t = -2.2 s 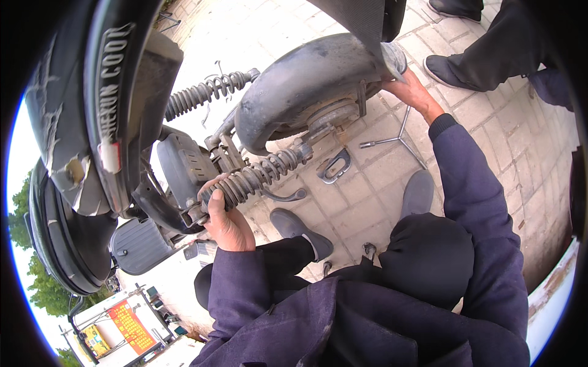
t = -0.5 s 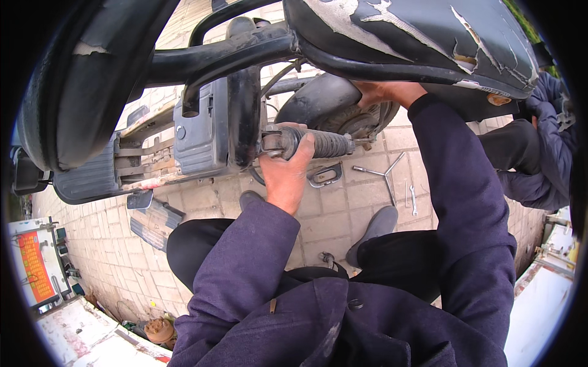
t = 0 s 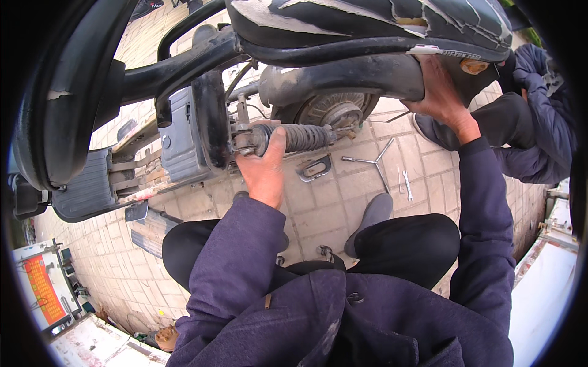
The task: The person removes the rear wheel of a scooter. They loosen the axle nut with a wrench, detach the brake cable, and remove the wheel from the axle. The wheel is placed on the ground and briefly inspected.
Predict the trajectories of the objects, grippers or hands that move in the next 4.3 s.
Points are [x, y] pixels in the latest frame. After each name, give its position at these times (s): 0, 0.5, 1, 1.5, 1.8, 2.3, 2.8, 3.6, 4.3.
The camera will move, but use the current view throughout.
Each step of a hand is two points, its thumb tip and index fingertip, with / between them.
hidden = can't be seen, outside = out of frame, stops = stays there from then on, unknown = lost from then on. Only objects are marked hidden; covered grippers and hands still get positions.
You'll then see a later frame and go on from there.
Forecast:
curved dark grey fender: [345, 76] [426, 131] [456, 238] hidden hidden hidden hidden [458, 223] [458, 223]
left hand: [281, 129]/[271, 123] [281, 127]/[269, 120] [298, 177]/[289, 172] [285, 160]/[279, 160] [279, 152]/[279, 149] [290, 164]/[285, 162] [288, 160]/[280, 160] [327, 171]/[321, 166] [340, 139]/[346, 138]
right hand: [406, 93]/[411, 53] [445, 189]/[468, 165] [437, 264]/[449, 265] [408, 169]/[411, 159] [371, 97]/[381, 85] [366, 86]/[369, 75] [377, 90]/[379, 80] [363, 131]/[357, 142] [374, 163]/[382, 168]

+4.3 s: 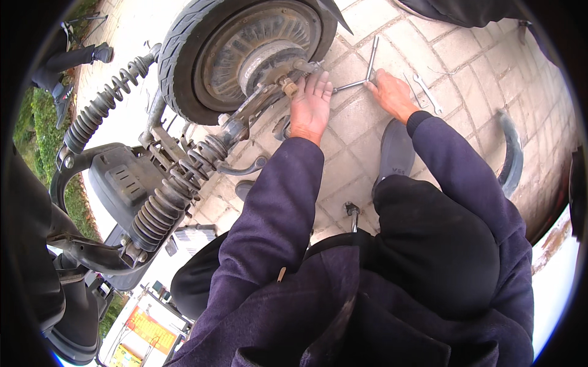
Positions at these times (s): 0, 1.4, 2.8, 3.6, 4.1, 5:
Y-shaped socket wrench: [367, 81] [363, 81] [384, 64] [369, 52] [432, 98] [453, 157]
left hand: [299, 76]/[309, 69] [292, 85]/[290, 84] [310, 80]/[307, 75] [306, 86]/[306, 76] [293, 165]/[286, 160] [293, 134]/[294, 128]
right hand: [367, 81]/[383, 81] [323, 68]/[318, 61] [366, 59]/[376, 65] [360, 48]/[364, 53] [430, 87]/[429, 89] [465, 144]/[473, 146]

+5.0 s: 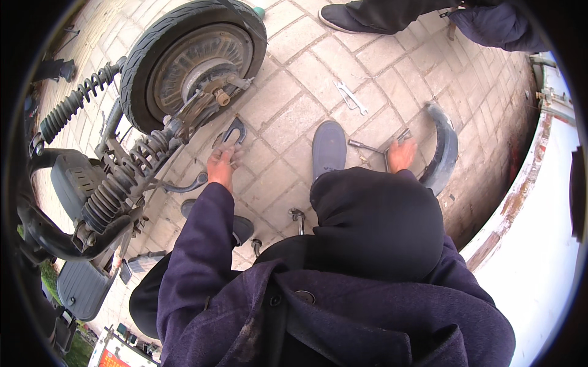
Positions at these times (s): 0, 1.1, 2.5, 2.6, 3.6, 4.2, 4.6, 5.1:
Y-shaped socket wrench: [386, 152] [385, 126] stops
small silver open-end wrench: [353, 98] [266, 69] [262, 86] [262, 86] [265, 76] [251, 59] [281, 89] [263, 82]
left hand: [231, 148]/[232, 143] [246, 92]/[252, 87] [233, 93]/[247, 85] [234, 94]/[247, 87] [242, 87]/[253, 82] stops
right hand: [397, 140]/[406, 141] [273, 55]/[264, 50] [276, 93]/[277, 91] [276, 96]/[278, 93] [279, 76]/[276, 71] [265, 51]/[264, 40] [289, 92]/[297, 95] [273, 84]/[285, 88]

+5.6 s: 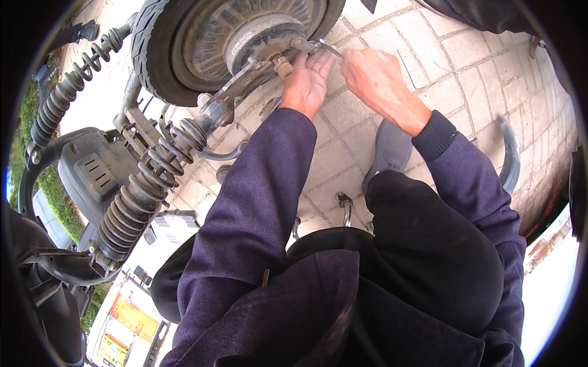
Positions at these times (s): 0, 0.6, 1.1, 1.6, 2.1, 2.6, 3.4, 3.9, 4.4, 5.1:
small silver open-end wrench: [332, 50] [332, 50] [330, 51] [328, 56] [336, 40] [333, 33] [337, 42] [318, 30] [329, 55] [327, 59]
right hand: [350, 64]/[356, 66] [348, 70]/[352, 71] [347, 71]/[353, 70] [338, 72]/[344, 69] [347, 40]/[353, 36] [352, 30]/[355, 29] [353, 40]/[363, 42] [336, 19]/[343, 22] [344, 74]/[342, 64] [341, 88]/[343, 79]

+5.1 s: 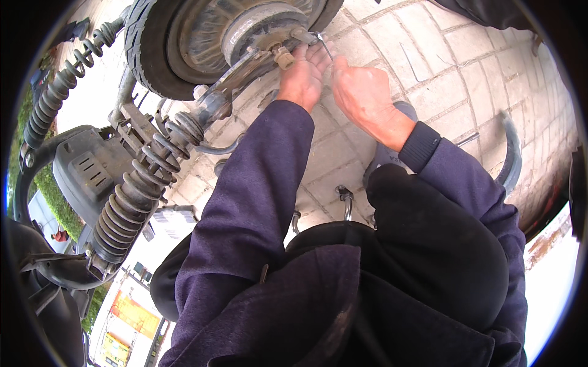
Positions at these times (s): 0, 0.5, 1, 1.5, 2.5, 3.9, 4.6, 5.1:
small silver open-end wrench: [328, 50] [332, 47] [343, 39] [363, 35] [332, 41] [353, 34] [335, 32] [330, 39]
right hand: [343, 80]/[345, 71] [347, 64]/[350, 58] [359, 44]/[366, 43] [375, 48]/[379, 48] [350, 54]/[356, 52] [368, 37]/[370, 33] [347, 28]/[352, 27] [350, 47]/[353, 45]

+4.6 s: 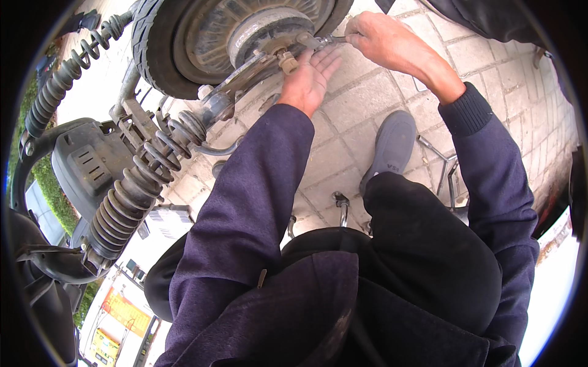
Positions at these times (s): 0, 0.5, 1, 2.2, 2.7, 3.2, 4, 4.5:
small silver open-end wrench: [340, 39] [335, 45] [346, 44] [344, 34] [335, 35] [337, 49] [338, 62] [342, 36]
right hand: [352, 36]/[356, 35] [354, 55]/[356, 53] [371, 54]/[372, 52] [358, 26]/[361, 21] [350, 34]/[360, 32] [351, 63]/[360, 62] [351, 93]/[353, 90] [363, 34]/[364, 31]

